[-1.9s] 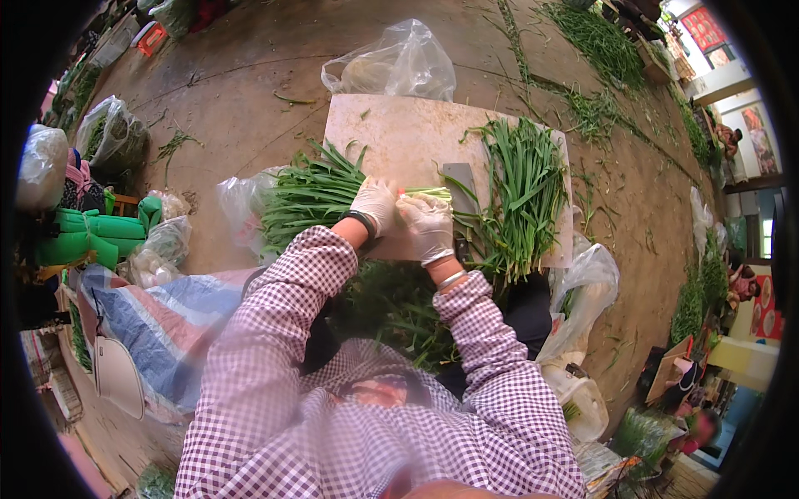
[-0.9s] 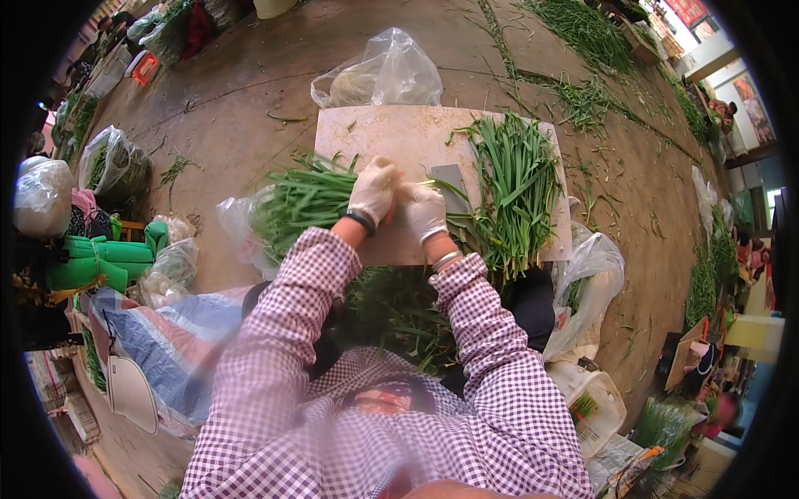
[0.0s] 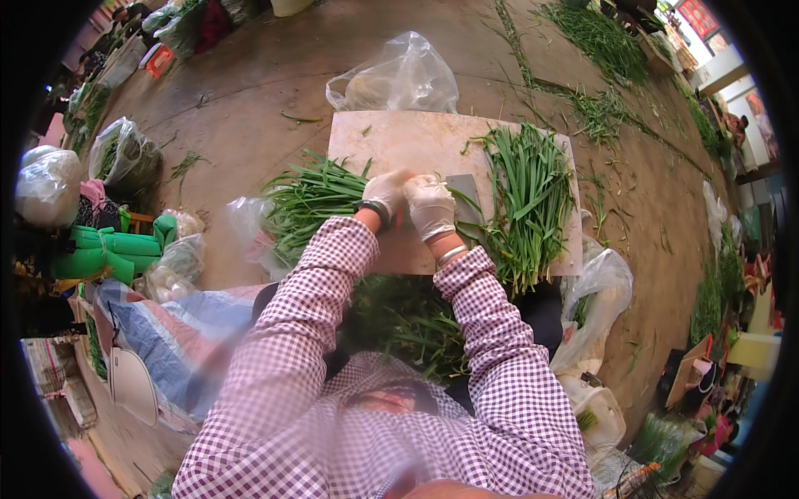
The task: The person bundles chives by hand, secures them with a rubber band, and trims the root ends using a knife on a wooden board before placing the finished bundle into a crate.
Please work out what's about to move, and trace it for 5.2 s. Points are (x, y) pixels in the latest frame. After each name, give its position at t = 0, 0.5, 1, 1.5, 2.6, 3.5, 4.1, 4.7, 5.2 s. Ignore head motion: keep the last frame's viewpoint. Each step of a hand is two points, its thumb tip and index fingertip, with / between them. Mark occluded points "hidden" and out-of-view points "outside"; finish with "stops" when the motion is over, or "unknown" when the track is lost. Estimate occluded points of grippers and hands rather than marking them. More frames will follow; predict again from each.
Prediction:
bundle of green chives: (337, 196) (342, 186) (341, 207) (341, 206) (335, 205) (313, 186) (323, 203) (344, 217) (331, 214)
red rubber band: (399, 217) (398, 223) (397, 221) (401, 221) (400, 220) (417, 187) (399, 232) (411, 218) (405, 216)
left hand: (407, 185)/(409, 177) (419, 191)/(419, 185) (405, 194)/(406, 193) (407, 194)/(406, 196) (411, 191)/(413, 191) (414, 200)/(418, 192) (404, 165)/(403, 159) (422, 223)/(416, 235) (394, 218)/(388, 219)
right hand: (409, 190)/(411, 191) (408, 213)/(406, 203) (406, 241)/(412, 194) (427, 213)/(427, 208) (408, 215)/(411, 209) (395, 221)/(396, 219) (389, 198)/(394, 195) (406, 202)/(407, 202) (411, 207)/(414, 207)

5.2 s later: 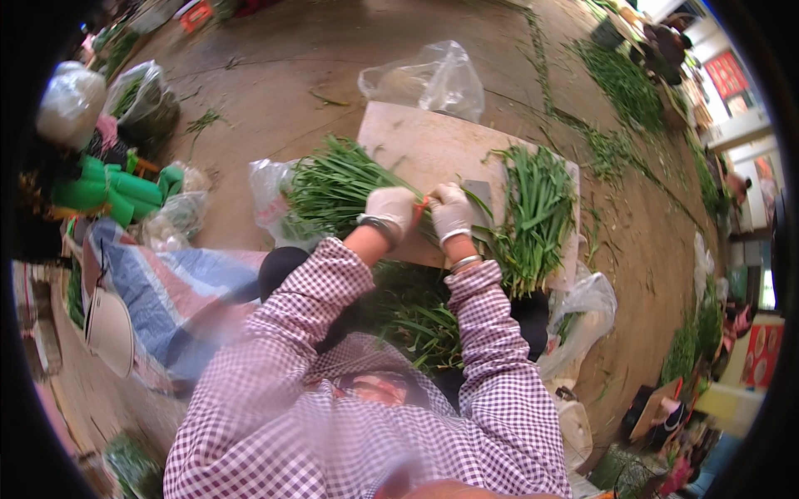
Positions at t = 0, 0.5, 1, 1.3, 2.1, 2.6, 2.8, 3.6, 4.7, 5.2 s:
bundle of green chives: (352, 191) (369, 189) (359, 192) (363, 206) (366, 214) (366, 219) (364, 219) (360, 221) stops
steel cleaver: (478, 202) (478, 202) (499, 203) (520, 214) (451, 230) (479, 225) (465, 225) (452, 233) (476, 224) (476, 224)
left hand: (412, 205)/(405, 206) (408, 212)/(429, 181) (415, 212)/(419, 180) (413, 243)/(424, 189) (416, 232)/(418, 200) (419, 256)/(427, 206) (424, 250)/(421, 214) (413, 255)/(414, 205) (408, 257)/(391, 218) (406, 258)/(389, 217)
right hand: (429, 199)/(431, 199) (467, 254)/(472, 253) (482, 244)/(488, 237) (495, 248)/(501, 237) (446, 281)/(461, 255) (464, 275)/(477, 254) (457, 277)/(464, 260) (448, 282)/(460, 260) (436, 236)/(437, 235) (428, 237)/(427, 232)

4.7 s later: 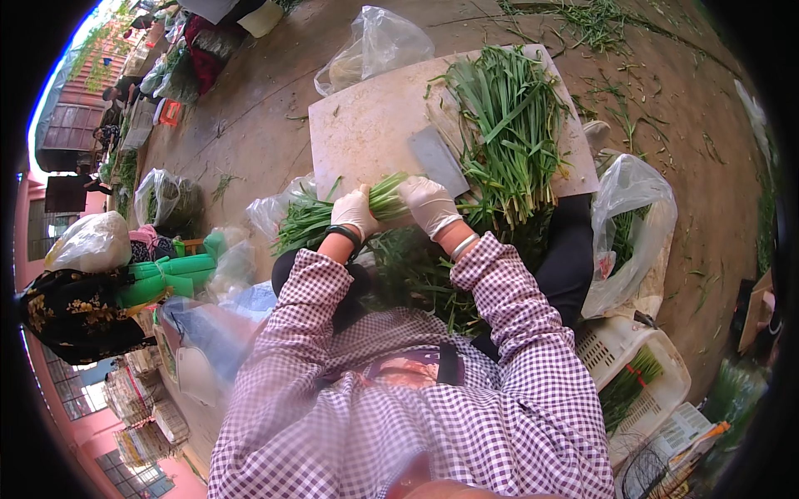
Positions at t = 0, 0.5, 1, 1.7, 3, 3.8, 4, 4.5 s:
steel cleaver: (438, 162) (438, 162) (436, 162) (435, 164) (414, 200) (402, 168) (402, 170) (432, 162)
left hand: (395, 224)/(366, 195) (394, 226)/(365, 195) (417, 214)/(390, 177) (415, 208)/(391, 181) (402, 198)/(384, 175) (392, 190)/(389, 180) (391, 194)/(387, 177) (382, 218)/(368, 172)
right hand: (405, 193)/(406, 193) (390, 199)/(387, 196) (436, 199)/(445, 188) (446, 208)/(455, 185) (433, 249)/(437, 243) (420, 211)/(419, 210) (419, 213)/(420, 213) (441, 213)/(449, 187)

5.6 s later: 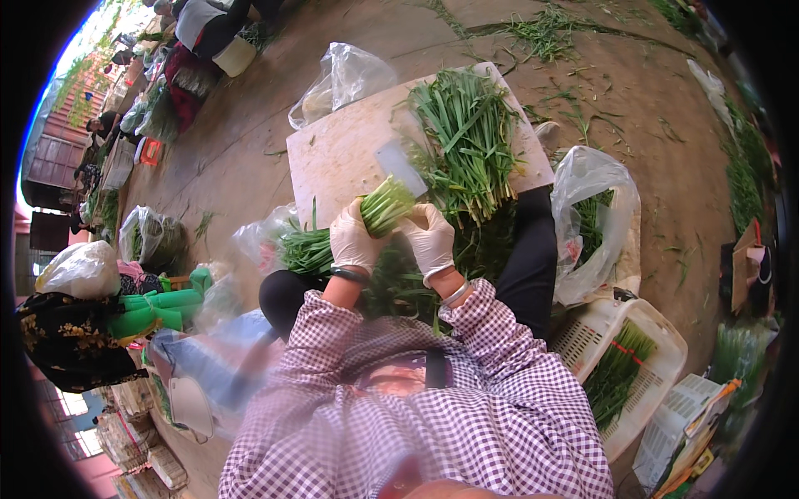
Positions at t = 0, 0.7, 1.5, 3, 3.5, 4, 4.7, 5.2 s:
bundle of green chives: (335, 240) (351, 245) (355, 238) (302, 230) (354, 223) (389, 229) (397, 225) (403, 231)
red rubber band: hidden hidden hidden hidden (394, 263) (410, 295) (418, 296) (420, 300)
left hand: (389, 225)/(365, 201) (408, 244)/(389, 208) (395, 263)/(403, 244) (330, 244)/(322, 226) (375, 280)/(378, 267) (379, 239)/(397, 238) (380, 240)/(399, 240) (389, 241)/(403, 242)
right hand: (399, 218)/(407, 213) (457, 221)/(465, 216) (476, 234)/(480, 230) (518, 302)/(521, 298) (407, 244)/(387, 231) (404, 278)/(414, 241) (406, 252)/(421, 227) (415, 255)/(426, 236)

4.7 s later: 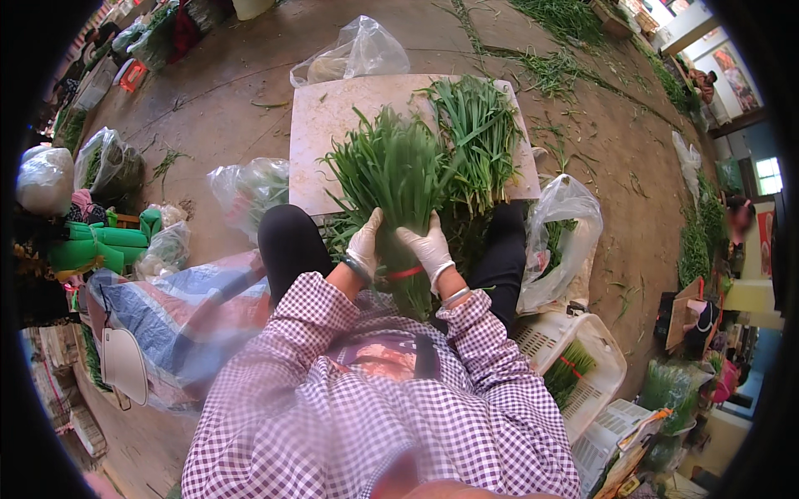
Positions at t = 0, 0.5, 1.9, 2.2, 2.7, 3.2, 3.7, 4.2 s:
bundle of green chives: (398, 200) (399, 207) (396, 211) (400, 209) (399, 213) stops
red rubber band: (403, 273) (402, 278) (400, 282) (401, 285) (401, 290) (402, 290) (400, 292) (402, 297)
left hand: (380, 209)/(393, 215) (386, 213)/(396, 218) (380, 214)/(393, 223) (391, 220)/(400, 229) (399, 232)/(401, 234) (395, 229)/(401, 234) (392, 226)/(400, 231) (404, 240)/(409, 241)
right hand: (403, 226)/(419, 207) (407, 232)/(418, 217) (415, 215)/(425, 208) (416, 215)/(420, 210) (418, 222)/(430, 202) (407, 226)/(404, 211) (402, 232)/(398, 204) (404, 228)/(406, 217)

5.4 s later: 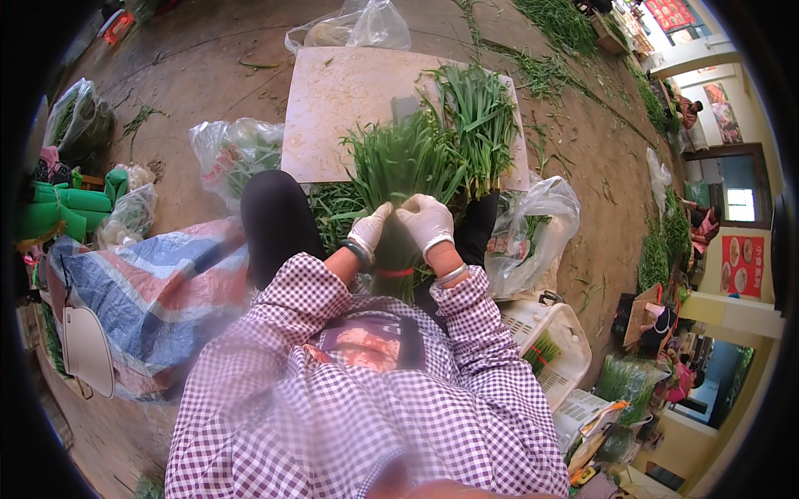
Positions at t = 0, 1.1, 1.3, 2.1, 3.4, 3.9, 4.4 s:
bundle of green chives: (399, 187) (404, 200) (404, 201) (403, 200) (406, 203) (401, 202) (424, 200)
red rubber band: (395, 272) (391, 277) (392, 276) (390, 277) (393, 279) (389, 274) (402, 248)
left hand: (387, 201)/(393, 213) (389, 209)/(394, 216) (391, 207)/(394, 215) (392, 209)/(396, 215) (392, 200)/(384, 213) (380, 193)/(390, 210) (404, 221)/(381, 186)
right hand: (402, 213)/(410, 209) (439, 246)/(441, 239) (425, 225)/(435, 217) (433, 220)/(433, 213) (447, 158)/(439, 148) (459, 175)/(486, 154) (422, 217)/(416, 211)

